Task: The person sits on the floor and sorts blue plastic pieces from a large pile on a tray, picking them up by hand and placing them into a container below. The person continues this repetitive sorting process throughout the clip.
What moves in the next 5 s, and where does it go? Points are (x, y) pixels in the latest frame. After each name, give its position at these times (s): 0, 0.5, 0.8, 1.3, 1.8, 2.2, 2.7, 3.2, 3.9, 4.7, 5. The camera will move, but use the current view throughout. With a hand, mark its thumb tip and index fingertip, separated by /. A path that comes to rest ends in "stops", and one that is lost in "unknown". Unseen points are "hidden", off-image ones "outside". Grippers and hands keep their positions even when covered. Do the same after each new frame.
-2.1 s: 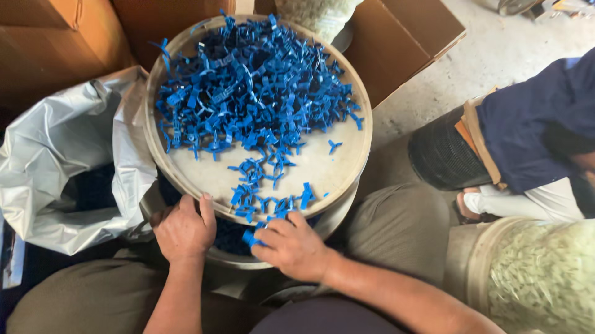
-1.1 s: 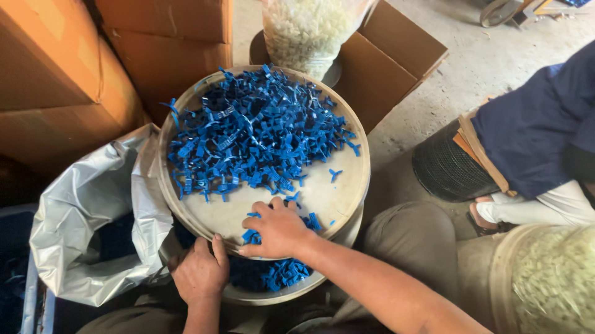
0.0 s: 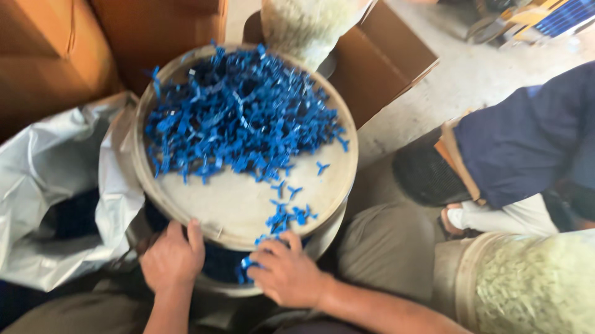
small cluster of blue plastic clips: (260, 255) (259, 268) (259, 268) (259, 268) (259, 268) (259, 268) (259, 268) (259, 268) (259, 268) hidden hidden
small cluster of blue plastic clips: hidden (272, 173) (271, 202) (267, 210) (279, 216) (279, 216) (279, 216) (279, 216) (279, 216) (296, 216) hidden
left hand: (194, 221)/(181, 232) (190, 220)/(177, 234) (190, 220)/(178, 233) (193, 222)/(180, 236) (194, 225)/(181, 239) (194, 223)/(180, 237) (193, 224)/(180, 238) (192, 222)/(179, 234) (199, 227)/(189, 239) (216, 192)/(202, 200) unknown
right hand: (261, 286)/(254, 272) (249, 217)/(249, 187) (254, 256)/(252, 235) (270, 200)/(267, 192) (284, 200)/(283, 187) (310, 194)/(310, 193) (273, 186)/(275, 186) (300, 189)/(303, 193) (322, 199)/(313, 198) (245, 235)/(244, 218) (254, 208)/(256, 196)

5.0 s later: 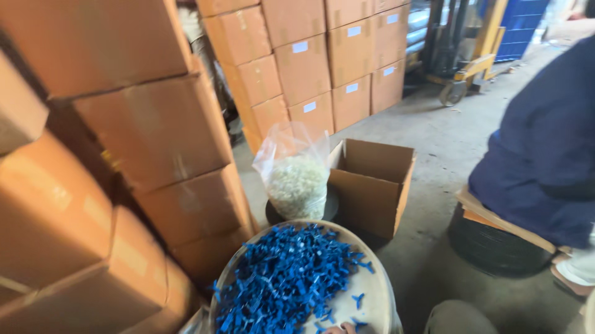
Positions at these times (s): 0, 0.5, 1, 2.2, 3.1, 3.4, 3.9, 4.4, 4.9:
right hand: outside outside outside/(313, 316) outside outside outside outside outside outside

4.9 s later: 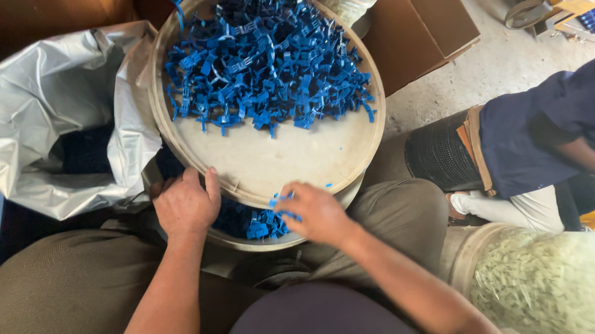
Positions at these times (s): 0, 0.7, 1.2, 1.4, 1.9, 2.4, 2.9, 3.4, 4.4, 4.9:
small cluster of blue plastic clips: (282, 206) (287, 228) hidden hidden hidden hidden hidden hidden hidden hidden
handful of blue plastic clips: hidden hidden hidden hidden (290, 155) (280, 156) (294, 155) (302, 149) (313, 155) (294, 151)
left hand: (211, 172)/(196, 184) (213, 175)/(199, 183) (208, 160)/(194, 160) (210, 155)/(195, 156) (209, 162)/(193, 164) (274, 179)/(266, 156) (283, 169)/(267, 144) (296, 154)/(304, 147) (309, 149)/(302, 162) (308, 152)/(301, 150)
right hand: (286, 223)/(279, 213) (316, 175)/(316, 165) (341, 100)/(352, 77) (315, 141)/(325, 109) (300, 171)/(289, 153) (296, 175)/(290, 151) (314, 160)/(313, 140) (313, 161)/(316, 150) (323, 165)/(319, 156) (333, 159)/(325, 149)

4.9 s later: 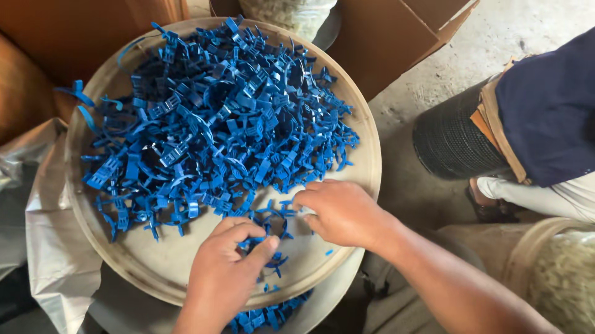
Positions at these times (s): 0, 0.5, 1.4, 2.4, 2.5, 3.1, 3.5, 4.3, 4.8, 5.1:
handful of blue plastic clips: (256, 241) (219, 278) (228, 282) (232, 272) (230, 270) (239, 259) (251, 264) (195, 279) (206, 270) (215, 267)
left hand: (273, 239)/(266, 235) (226, 239)/(232, 240) (235, 253)/(240, 254) (244, 253)/(248, 254) (246, 254)/(248, 253) (260, 260)/(256, 244) (270, 267)/(270, 256) (212, 255)/(208, 260) (227, 252)/(226, 254) (237, 252)/(235, 254)
right hand: (312, 223)/(300, 211) (295, 220)/(285, 213) (287, 236)/(284, 230) (298, 227)/(275, 230) (297, 225)/(280, 223) (270, 276)/(260, 265) (284, 279)/(267, 265) (294, 244)/(289, 234) (283, 264)/(285, 253) (276, 267)/(284, 258)

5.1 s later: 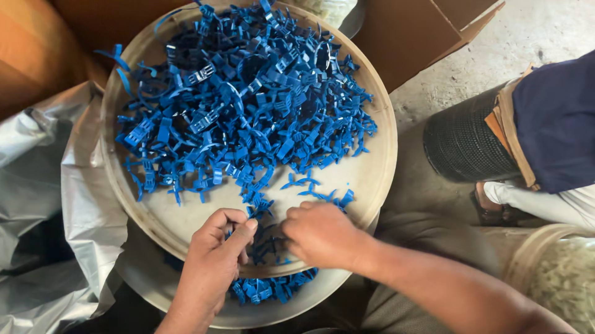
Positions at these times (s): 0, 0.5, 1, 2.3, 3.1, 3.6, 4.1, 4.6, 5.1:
handful of blue plastic clips: (231, 238) (218, 234) (239, 230) (255, 271) (240, 238) (273, 237) (274, 248) (265, 231) (201, 230)
left hand: (253, 225)/(250, 228) (239, 219)/(239, 227) (263, 231)/(255, 220) (243, 226)/(264, 254) (233, 210)/(248, 206) (286, 234)/(285, 238) (280, 235)/(284, 244) (268, 221)/(268, 227) (187, 204)/(209, 212)
right hand: (288, 244)/(296, 236) (288, 228)/(299, 221) (280, 229)/(288, 225) (291, 231)/(283, 240) (284, 240)/(288, 237) (286, 217)/(286, 219) (285, 224)/(289, 206) (282, 247)/(277, 223) (315, 235)/(316, 224)

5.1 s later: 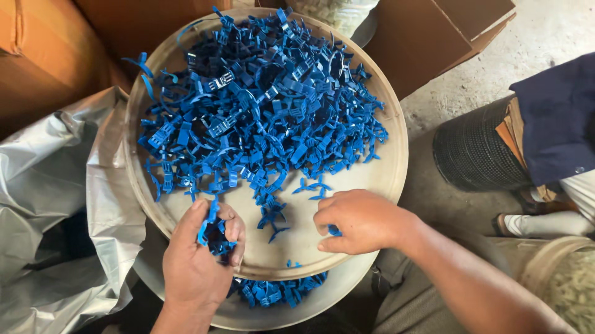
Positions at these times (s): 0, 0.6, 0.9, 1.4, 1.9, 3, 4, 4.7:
handful of blue plastic clips: (216, 234) (224, 242) (236, 237) (254, 250) (254, 248) (244, 237) (260, 248) (237, 240)
left hand: (203, 209)/(223, 217) (220, 217)/(225, 210) (251, 221)/(253, 216) (264, 228)/(268, 234) (268, 231)/(271, 230) (242, 214)/(251, 210) (272, 237)/(262, 232) (253, 223)/(251, 227)
right hand: (324, 241)/(326, 230) (319, 235)/(310, 229) (306, 226)/(290, 222) (311, 228)/(299, 227) (314, 229)/(298, 218) (313, 243)/(307, 228) (293, 262)/(296, 249) (318, 220)/(309, 211)

